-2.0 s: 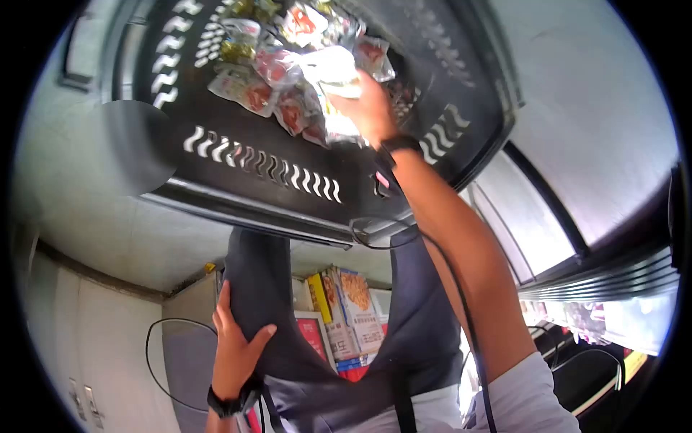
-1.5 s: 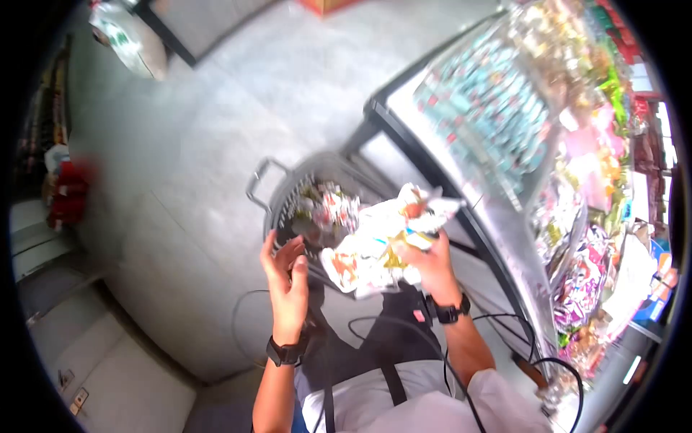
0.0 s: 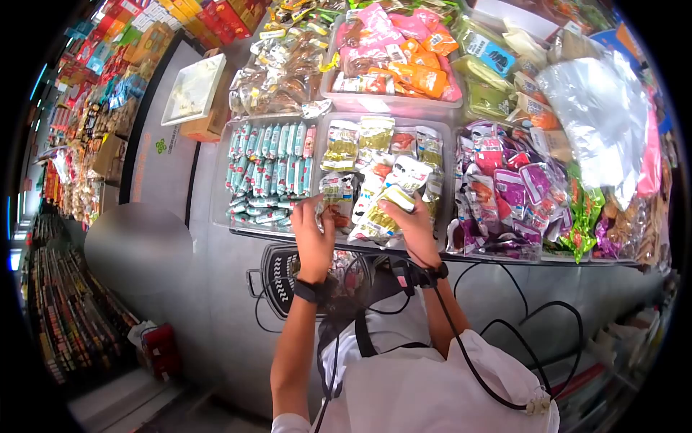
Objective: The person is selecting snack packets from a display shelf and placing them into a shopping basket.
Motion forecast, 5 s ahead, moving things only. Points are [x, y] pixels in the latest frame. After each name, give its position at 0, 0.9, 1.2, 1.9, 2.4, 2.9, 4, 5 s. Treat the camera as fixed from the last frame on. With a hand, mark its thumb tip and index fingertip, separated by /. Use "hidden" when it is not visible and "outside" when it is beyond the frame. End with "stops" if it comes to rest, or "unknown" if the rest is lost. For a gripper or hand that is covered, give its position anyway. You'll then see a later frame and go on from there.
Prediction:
bunch of green and white snack packets: [389, 197] [455, 192] [422, 206] [417, 209] [455, 206] [437, 212] [419, 145] hidden
left hand: [324, 211]/[316, 193] [388, 236]/[387, 213] [370, 228]/[374, 202] [385, 227]/[392, 199] [409, 232]/[424, 209] [401, 229]/[405, 206] [437, 235]/[442, 213] [337, 351]/[336, 345]
right hand: [387, 201]/[390, 187] [459, 190]/[460, 179] [424, 203]/[425, 194] [425, 208]/[434, 199] [460, 209]/[468, 204] [460, 213]/[467, 206] [413, 171]/[397, 154] [299, 281]/[308, 280]

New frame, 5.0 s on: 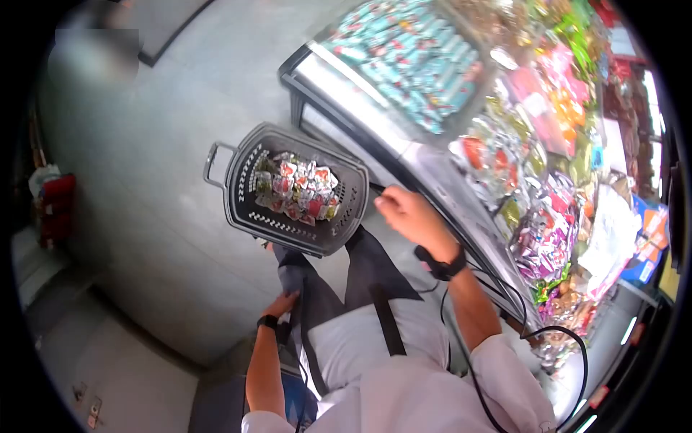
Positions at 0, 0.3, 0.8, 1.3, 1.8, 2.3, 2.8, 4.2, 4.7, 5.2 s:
bunch of red and white snack packets: hidden hidden [302, 195] [305, 197] [302, 201] [299, 197] [361, 361] [374, 333] [424, 292] [432, 290]
red and white snack packet: hidden hidden hidden hidden hidden [307, 179] hidden [605, 178] [548, 78] [500, 55]
left hand: [301, 294]/[291, 283] [287, 292]/[278, 275] [261, 287]/[256, 273] [260, 280]/[254, 267] [265, 282]/[259, 269] [276, 264]/[270, 254] [206, 343]/[240, 300] [326, 351]/[336, 308] [398, 313]/[391, 274] [412, 315]/[401, 283]
right hand: [380, 200]/[385, 203] [309, 213]/[319, 204] [303, 200]/[305, 184] [311, 201]/[311, 187] [308, 201]/[313, 192] [304, 202]/[306, 186] [304, 385]/[323, 344] [584, 180]/[586, 166] [548, 135]/[555, 126] [478, 77]/[485, 57]

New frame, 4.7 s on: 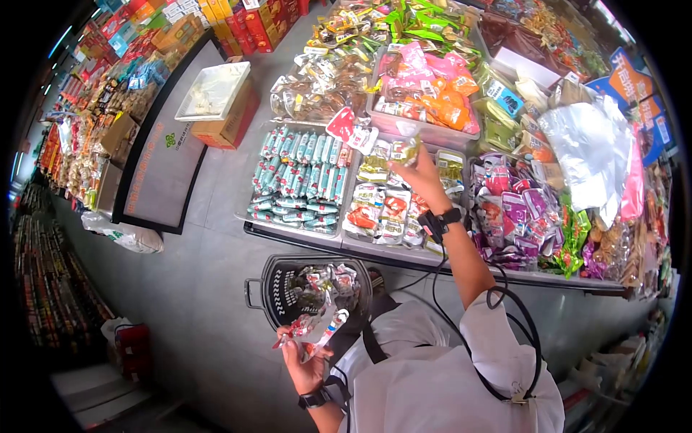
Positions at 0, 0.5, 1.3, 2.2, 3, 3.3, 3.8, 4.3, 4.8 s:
bunch of red and white snack packets: [314, 330] [314, 328] [301, 319] [301, 322] [303, 334] [300, 328] [296, 318] [306, 300] [380, 207]
red and white snack packet: [351, 129] [338, 132] hidden [371, 159] stops
red and white snack packet: hidden hidden hidden hidden [344, 286] [428, 218] [480, 143] [423, 168] [423, 168]
left hand: [286, 341]/[285, 324] [289, 341]/[290, 327] [275, 324]/[277, 309] [279, 327]/[282, 311] [304, 318]/[299, 293] [286, 317]/[273, 290] [280, 315]/[266, 291] [293, 309]/[274, 278] [260, 312]/[262, 291]
right hand: [393, 163]/[405, 143] [339, 160]/[332, 143] [377, 149]/[385, 142] [412, 168]/[421, 166] [358, 286]/[366, 281] [448, 224]/[441, 221] [493, 169]/[501, 151] [321, 280]/[324, 258] [393, 193]/[409, 181]

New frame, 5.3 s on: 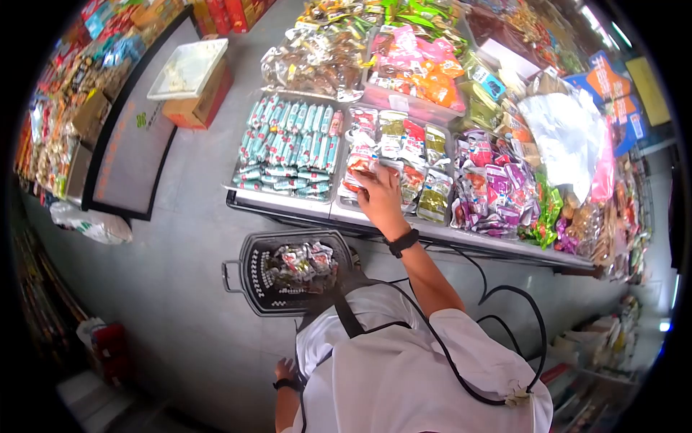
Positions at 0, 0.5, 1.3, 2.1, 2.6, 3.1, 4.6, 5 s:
bunch of mixed white snack packets: hidden hidden [306, 273] [291, 276] [264, 274] [291, 250] [293, 140] [293, 140]
white packet with orange picture: hidden hidden hidden hidden hidden hidden [419, 162] [400, 133]
white packet with orange picture: hidden hidden hidden hidden hidden hidden [318, 226] [353, 159]
left hand: [279, 354]/[282, 351] [324, 340]/[319, 331] [297, 337]/[292, 332] [310, 338]/[305, 333] [236, 307]/[244, 291] [281, 278]/[279, 260] [299, 209]/[309, 203] [351, 157]/[344, 148]
right hand: [363, 189]/[358, 170] [300, 281]/[301, 276] [303, 266]/[309, 265] [297, 276]/[299, 271] [279, 272]/[275, 262] [316, 256]/[309, 235] [434, 149]/[431, 149] [419, 120]/[422, 118]

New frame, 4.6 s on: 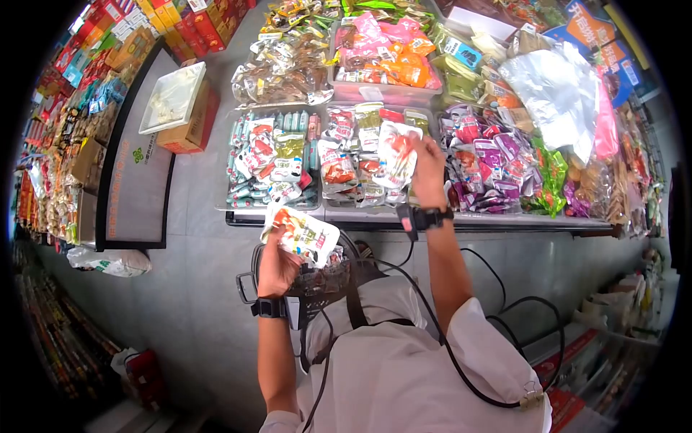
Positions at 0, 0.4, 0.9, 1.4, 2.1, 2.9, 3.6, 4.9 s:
white packet with orange picture: [398, 152] [376, 125] [370, 122] stops
white packet with orange picture: [303, 235] [326, 163] [338, 118] stops
white packet with red lettering: hidden hidden hidden [255, 140] [396, 121] stops
green snack packet: [288, 159] [288, 159] [288, 159] [288, 159] [309, 131] [423, 119] stops
white packet with orange picture: hidden hidden hidden hidden hidden [290, 153] [282, 171] [431, 173]
left hand: [280, 222]/[290, 214] [323, 161]/[316, 153] [315, 119]/[303, 105] [271, 166]/[250, 152] [319, 139]/[313, 124] [315, 161]/[308, 152] [313, 183]/[287, 167] [430, 185]/[427, 173]
right hand: [409, 135]/[407, 136] [393, 108]/[396, 104] [388, 128]/[383, 119] [359, 135]/[352, 131] [410, 123]/[409, 116] [432, 125]/[428, 126] [395, 138]/[394, 130] [396, 197]/[389, 201]

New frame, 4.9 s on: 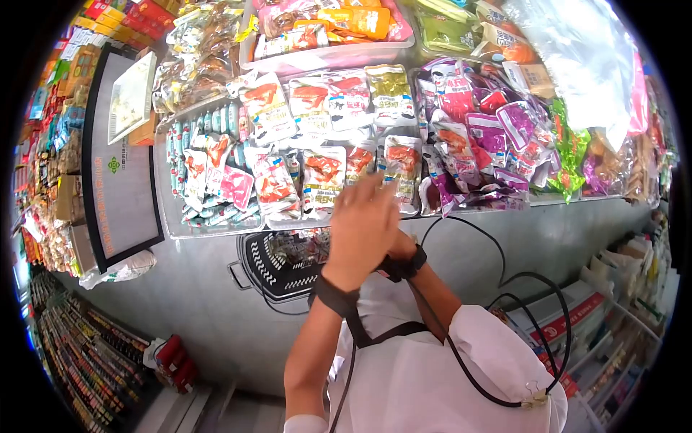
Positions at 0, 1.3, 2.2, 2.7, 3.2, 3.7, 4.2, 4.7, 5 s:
pink-red snack packet: [236, 186] hidden [359, 170] hidden hidden hidden hidden hidden hidden
white packet with gold lettering: [217, 155] [217, 155] [219, 133] [359, 176] stops
white packet with orange picture: [195, 173] [195, 173] [195, 173] [195, 173] [181, 169] [326, 178] [265, 181] [267, 188] [267, 188]
left hand: [392, 201]/[389, 180] [255, 208]/[265, 181] [206, 135]/[210, 116] [344, 219]/[366, 200] [189, 179]/[177, 168] [325, 209]/[314, 165] [289, 202]/[273, 174] [256, 225]/[250, 187] [250, 296]/[245, 288]
right hand: [348, 217]/[340, 220] [326, 253]/[339, 271] [355, 192]/[355, 218] [428, 166]/[415, 182] [419, 171]/[407, 189] [340, 178]/[333, 176] [332, 167]/[332, 139] [296, 231]/[284, 210] [277, 290]/[282, 284]

